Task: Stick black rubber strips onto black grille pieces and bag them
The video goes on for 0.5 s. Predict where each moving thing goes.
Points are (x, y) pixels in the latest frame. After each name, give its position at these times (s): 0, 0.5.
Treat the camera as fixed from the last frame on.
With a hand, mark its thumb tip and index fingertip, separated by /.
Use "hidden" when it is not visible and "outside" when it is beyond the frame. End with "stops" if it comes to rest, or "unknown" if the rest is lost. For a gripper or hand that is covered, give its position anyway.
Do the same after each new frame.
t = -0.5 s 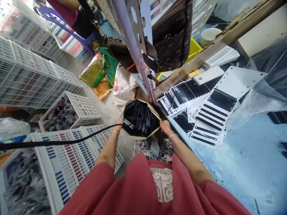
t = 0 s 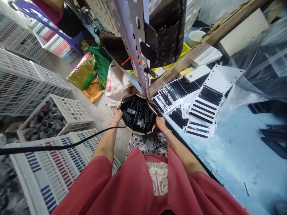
left hand: (122, 110)/(120, 111) (122, 117)/(119, 117)
right hand: (154, 119)/(156, 122) (150, 127)/(150, 133)

